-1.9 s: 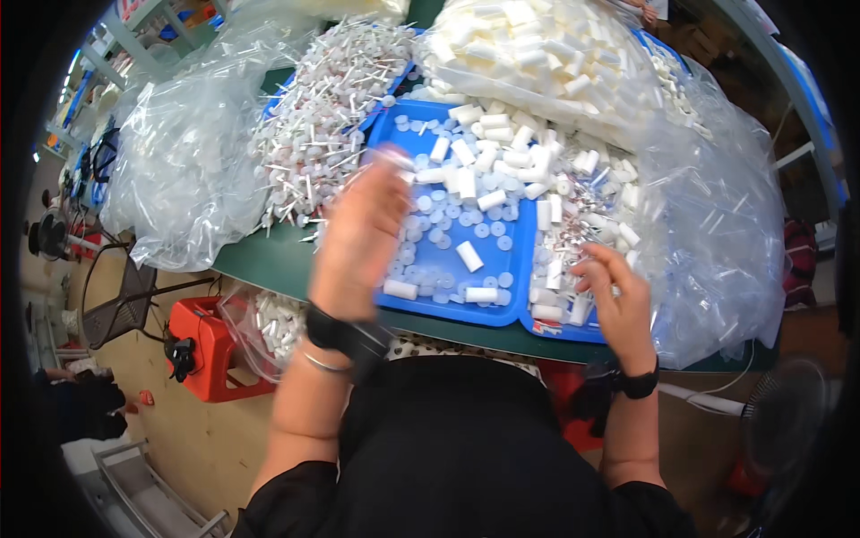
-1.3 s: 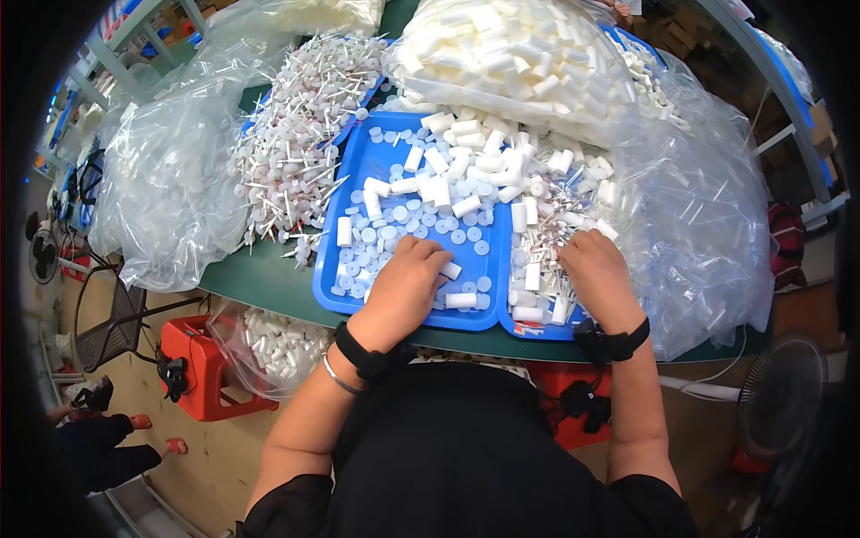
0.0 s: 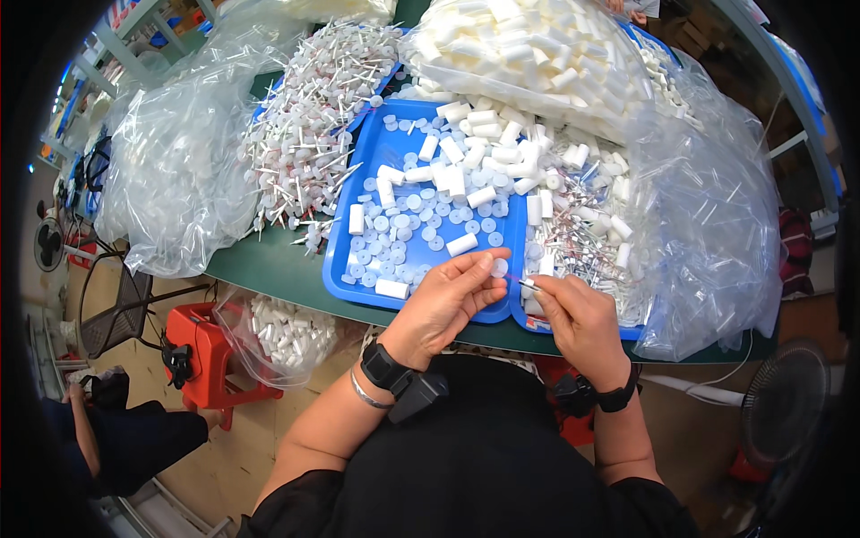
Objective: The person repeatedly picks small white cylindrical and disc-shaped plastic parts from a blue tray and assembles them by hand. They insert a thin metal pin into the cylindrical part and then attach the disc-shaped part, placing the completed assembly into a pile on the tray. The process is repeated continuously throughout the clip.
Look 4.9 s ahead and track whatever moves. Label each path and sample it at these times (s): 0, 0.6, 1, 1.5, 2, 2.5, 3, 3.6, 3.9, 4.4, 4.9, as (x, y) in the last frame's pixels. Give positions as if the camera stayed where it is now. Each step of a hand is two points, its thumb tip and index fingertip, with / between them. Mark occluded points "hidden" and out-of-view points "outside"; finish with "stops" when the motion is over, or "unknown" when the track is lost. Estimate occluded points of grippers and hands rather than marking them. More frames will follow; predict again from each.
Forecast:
translucent plastic disc: (499, 268) (502, 269) (517, 281) (520, 285) (506, 279) (502, 269) (500, 269) (498, 269) (498, 271) (514, 279) (328, 136)
thin metal pin with white end: (527, 282) (534, 285) (527, 286) (529, 288) (517, 304) (525, 282) (526, 284) (525, 284) (524, 284) (530, 289) (349, 133)
left hand: (488, 261)/(504, 255) (493, 266)/(502, 259) (506, 278)/(520, 275) (515, 279)/(529, 282) (494, 265)/(513, 274) (496, 266)/(508, 260) (491, 263)/(507, 258) (489, 264)/(504, 258) (489, 266)/(503, 259) (506, 277)/(520, 266) (315, 138)/(339, 130)
right hand: (541, 295)/(539, 283) (550, 296)/(550, 286) (533, 299)/(540, 292) (535, 300)/(535, 286) (613, 293)/(612, 289) (603, 300)/(607, 295) (560, 308)/(565, 301) (561, 304)/(568, 299) (561, 303)/(569, 298) (544, 299)/(547, 296) (594, 279)/(588, 273)

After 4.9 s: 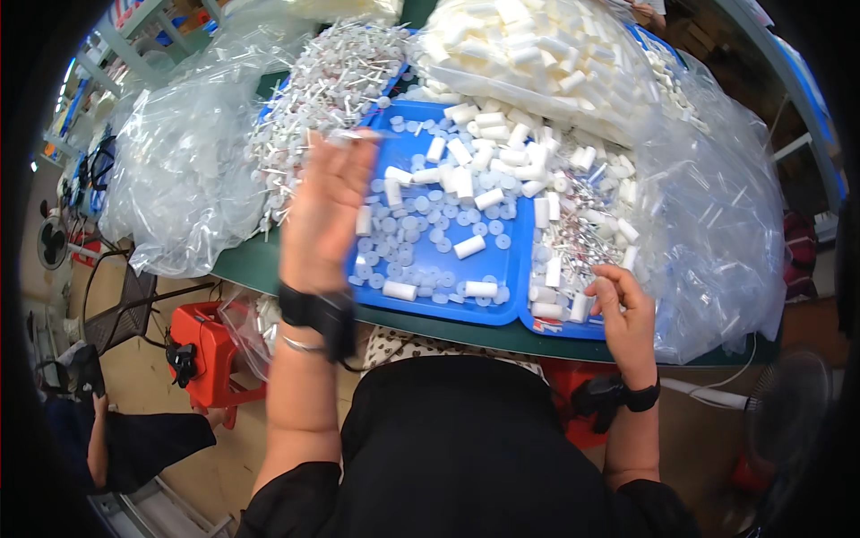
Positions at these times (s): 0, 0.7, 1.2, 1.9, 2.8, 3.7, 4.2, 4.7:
translucent plastic disc: hidden hidden hidden hidden (497, 271) (518, 289) (517, 284) (505, 277)
thin metal pin with white end: hidden hidden hidden (549, 279) (529, 291) (527, 293) stops
left hand: (323, 139)/(347, 131) (467, 272)/(475, 252) (430, 251)/(439, 232) (463, 253)/(471, 227) (483, 265)/(507, 262) (508, 288)/(525, 285) (507, 280)/(520, 281) (493, 271)/(508, 273)
right hand: (600, 282)/(594, 275) (599, 281)/(605, 272) (629, 278)/(631, 275) (560, 292)/(558, 286) (534, 301)/(539, 304) (530, 303)/(537, 301) (545, 305)/(546, 299) (620, 296)/(618, 296)

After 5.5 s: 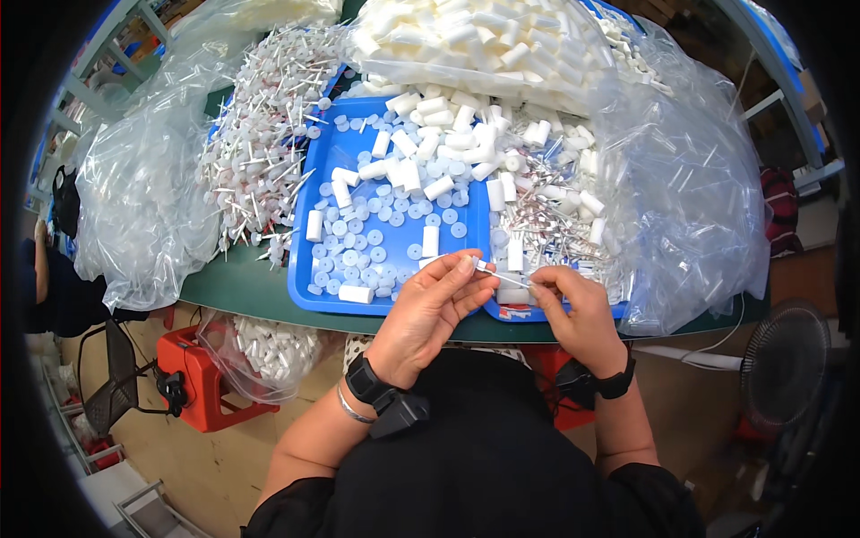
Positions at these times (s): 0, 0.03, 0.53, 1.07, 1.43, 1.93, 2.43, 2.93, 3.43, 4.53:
translucent plastic disc: (476, 262) (475, 263) (469, 263) (458, 254) hidden hidden hidden hidden hidden hidden
thin metal pin with white end: (501, 274) (500, 275) (494, 275) (478, 267) hidden hidden hidden hidden hidden hidden
thin metal pin with white end: hidden hidden hidden hidden hidden hidden (533, 279) (519, 294) (523, 294) (515, 292)
left hand: (461, 260)/(478, 255) (462, 260)/(478, 256) (458, 263)/(473, 257) (435, 254)/(453, 242) (335, 185)/(342, 169) (411, 268)/(416, 250) (451, 262)/(468, 249) (448, 261)/(480, 263) (448, 262)/(474, 263) (459, 268)/(478, 268)
right hand: (537, 290)/(540, 283) (535, 290)/(537, 284) (529, 291)/(531, 284) (505, 288)/(500, 268) (568, 247)/(569, 236) (551, 255)/(558, 258) (542, 289)/(541, 279) (512, 299)/(515, 289) (516, 297)/(520, 293) (517, 295)/(521, 293)

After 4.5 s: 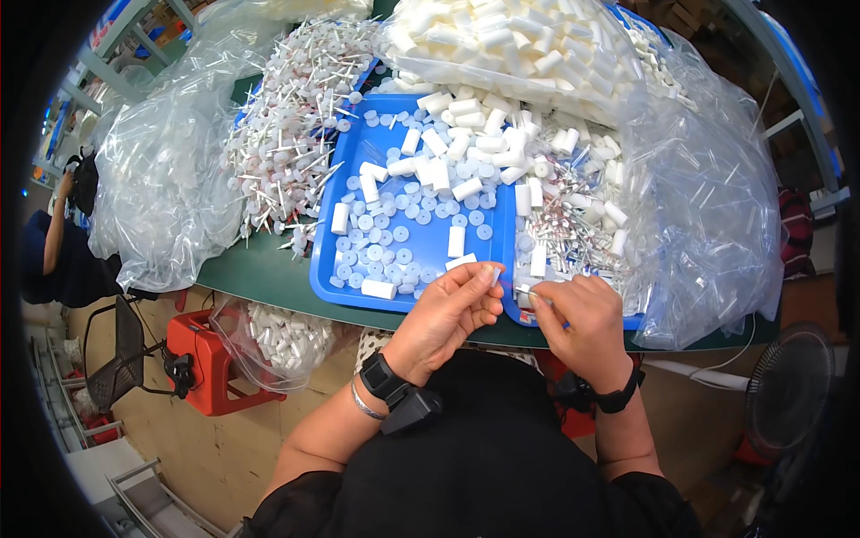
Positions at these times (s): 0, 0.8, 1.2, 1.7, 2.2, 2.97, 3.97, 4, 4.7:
translucent plastic disc: (493, 273) (494, 276) (497, 278) (509, 286) (509, 285) (493, 272) stops
thin metal pin with white end: (537, 297) (538, 292) (530, 291) (517, 289) (517, 293) (510, 287) (525, 283) (525, 283) (512, 285)
left hand: (484, 269)/(502, 271) (483, 271)/(502, 274) (487, 271)/(505, 278) (498, 283)/(514, 288) (494, 276)/(511, 283) (481, 266)/(499, 268) (490, 267)/(507, 258) (489, 267)/(507, 259) (489, 275)/(502, 259)
right hand: (538, 300)/(543, 298) (538, 296)/(546, 296) (534, 300)/(536, 300) (517, 296)/(525, 294) (522, 306)/(519, 309) (612, 289)/(612, 288) (560, 307)/(562, 298) (558, 307)/(560, 299) (516, 296)/(511, 288)

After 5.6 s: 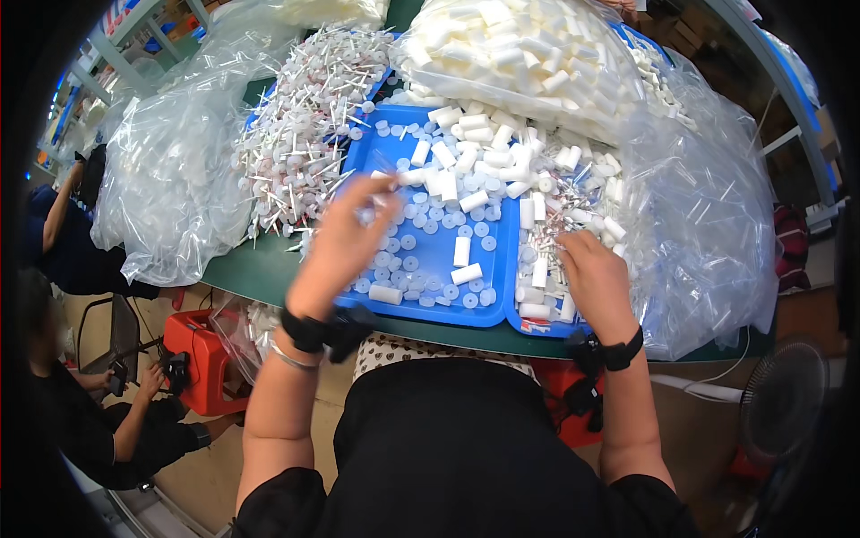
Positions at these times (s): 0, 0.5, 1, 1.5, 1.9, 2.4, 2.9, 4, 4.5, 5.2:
thin metal pin with white end: hidden hidden (585, 257) (576, 260) (519, 295) (518, 304) (525, 300) (502, 299) (505, 295) (514, 291)
left hand: (395, 205)/(397, 183) (419, 262)/(430, 240) (415, 261)/(423, 247) (421, 256)/(416, 248) (465, 273)/(485, 275) (464, 273)/(489, 278) (474, 279)/(492, 279) (465, 270)/(484, 272) (475, 279)/(488, 276) (479, 277)/(492, 273)
right hand: (568, 255)/(565, 243) (575, 256)/(570, 252) (577, 259)/(580, 250) (569, 277)/(573, 263) (521, 311)/(530, 300) (522, 314)/(530, 307) (524, 311)/(532, 307) (591, 312)/(594, 307) (562, 294)/(570, 294) (549, 310)/(554, 306)

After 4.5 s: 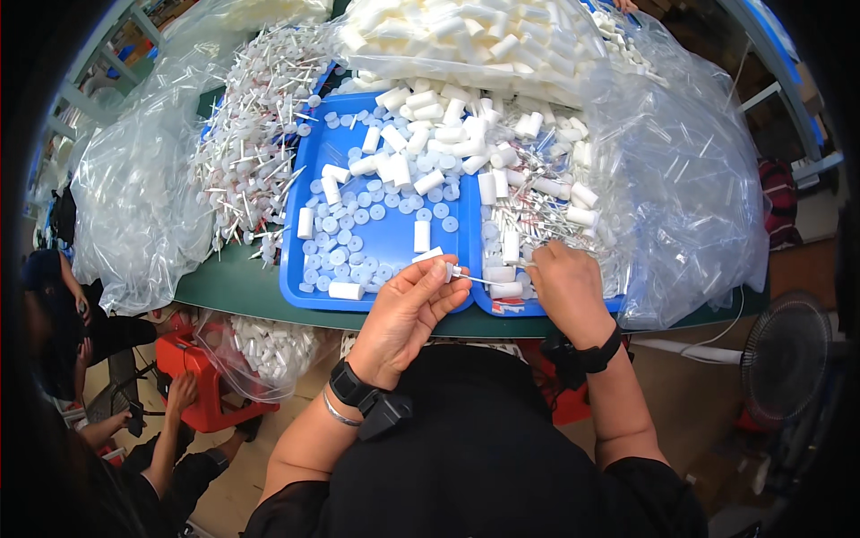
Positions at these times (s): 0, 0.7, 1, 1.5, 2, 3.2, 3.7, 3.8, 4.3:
thin metal pin with white end: hidden hidden hidden hidden hidden (531, 258) (520, 277) (518, 284) (521, 275)
left hand: (438, 264)/(453, 258) (442, 261)/(457, 255) (450, 267)/(465, 261) (448, 269)/(465, 262) (338, 202)/(347, 186) (452, 266)/(468, 263) stops
right hand: (538, 269)/(545, 269) (521, 289)/(526, 284) (514, 287)/(518, 283) (490, 291)/(483, 284) (577, 238)/(576, 226) (534, 262)/(529, 250) (517, 280)/(515, 269) (515, 285)/(512, 275) (519, 275)/(515, 267)

